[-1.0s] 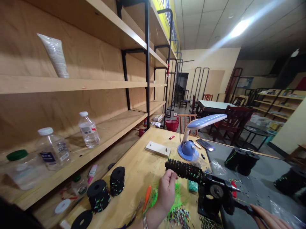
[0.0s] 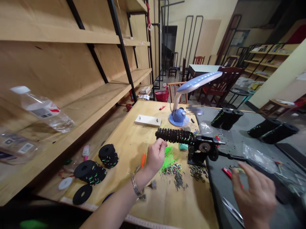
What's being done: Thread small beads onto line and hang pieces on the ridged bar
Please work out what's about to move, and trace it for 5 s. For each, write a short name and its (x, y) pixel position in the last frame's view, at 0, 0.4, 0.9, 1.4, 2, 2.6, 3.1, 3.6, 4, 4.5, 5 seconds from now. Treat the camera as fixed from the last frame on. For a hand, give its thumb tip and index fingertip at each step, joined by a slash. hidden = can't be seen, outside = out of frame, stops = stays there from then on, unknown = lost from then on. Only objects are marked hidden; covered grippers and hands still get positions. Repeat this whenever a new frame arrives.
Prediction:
right hand: (230, 169)/(233, 161) (177, 177)/(175, 180) (172, 172)/(173, 174) (172, 172)/(172, 174) (176, 176)/(172, 178) (175, 175)/(173, 178) (178, 158)/(178, 160) (169, 143)/(170, 145) (169, 142)/(170, 144) stops

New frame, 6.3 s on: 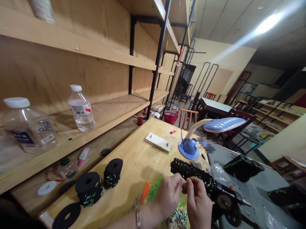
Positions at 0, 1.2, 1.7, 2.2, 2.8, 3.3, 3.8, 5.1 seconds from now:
thin fishing line with small beads: (184, 182) (181, 178) (181, 177) (183, 179) (173, 193) (167, 186) (177, 165) (174, 174)
left hand: (183, 180)/(183, 192) (178, 178)/(179, 188) (178, 178)/(179, 187) (177, 178)/(177, 188) (166, 200)/(166, 210) (165, 187)/(166, 194) (173, 169)/(182, 166) (175, 172)/(171, 176)
right hand: (190, 180)/(187, 183) (184, 177)/(188, 186) (184, 177)/(188, 185) (190, 183)/(191, 179) (194, 173)/(197, 163) (187, 198)/(189, 188) (187, 201)/(188, 190) (187, 180)/(183, 171)

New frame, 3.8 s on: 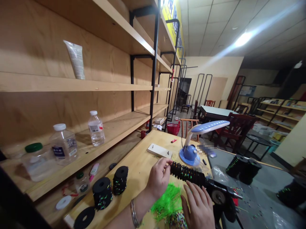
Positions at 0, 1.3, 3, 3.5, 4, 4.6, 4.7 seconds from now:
thin fishing line with small beads: (170, 163) (168, 171) hidden hidden hidden hidden hidden
left hand: (167, 167)/(174, 164) (167, 168)/(165, 172) unknown
right hand: (183, 197)/(183, 187) (180, 176)/(176, 169) unknown

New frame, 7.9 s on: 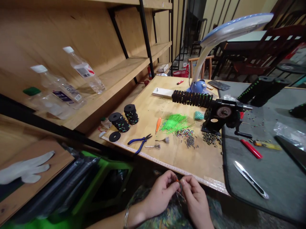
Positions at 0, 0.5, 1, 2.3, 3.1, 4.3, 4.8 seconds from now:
new length of thin fishing line: (180, 181) (179, 184) (180, 183) (176, 187) (179, 183) (183, 181) (184, 181)
left hand: (182, 182)/(178, 185) (177, 181)/(175, 183) (177, 177)/(173, 181) (173, 180)/(175, 181) (174, 183)/(176, 184) (178, 187)/(177, 186) (178, 186)/(178, 188)
right hand: (181, 179)/(180, 187) (181, 184)/(181, 191) (181, 182)/(181, 190) (176, 185)/(179, 196) (181, 182)/(182, 189) (185, 179)/(185, 186) (187, 178)/(186, 184)

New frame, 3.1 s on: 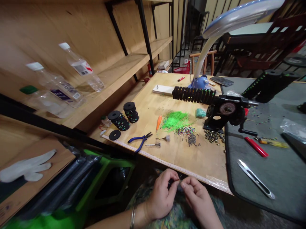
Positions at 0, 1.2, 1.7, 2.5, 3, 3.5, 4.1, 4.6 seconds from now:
new length of thin fishing line: (181, 182) (185, 181) (186, 180) (181, 184) (185, 189) (183, 188) (183, 187) (184, 182)
left hand: (175, 182)/(178, 183) (180, 186)/(178, 186) (179, 185)/(179, 187) (180, 181)/(178, 185) (177, 176)/(176, 181) (176, 178)/(176, 182) (175, 183)/(178, 185) (178, 185)/(183, 187)
right hand: (182, 181)/(184, 188) (186, 178)/(187, 185) (188, 177)/(188, 183) (183, 183)/(182, 187) (186, 186)/(188, 195) (183, 185)/(187, 195) (185, 184)/(187, 193) (186, 180)/(183, 182)

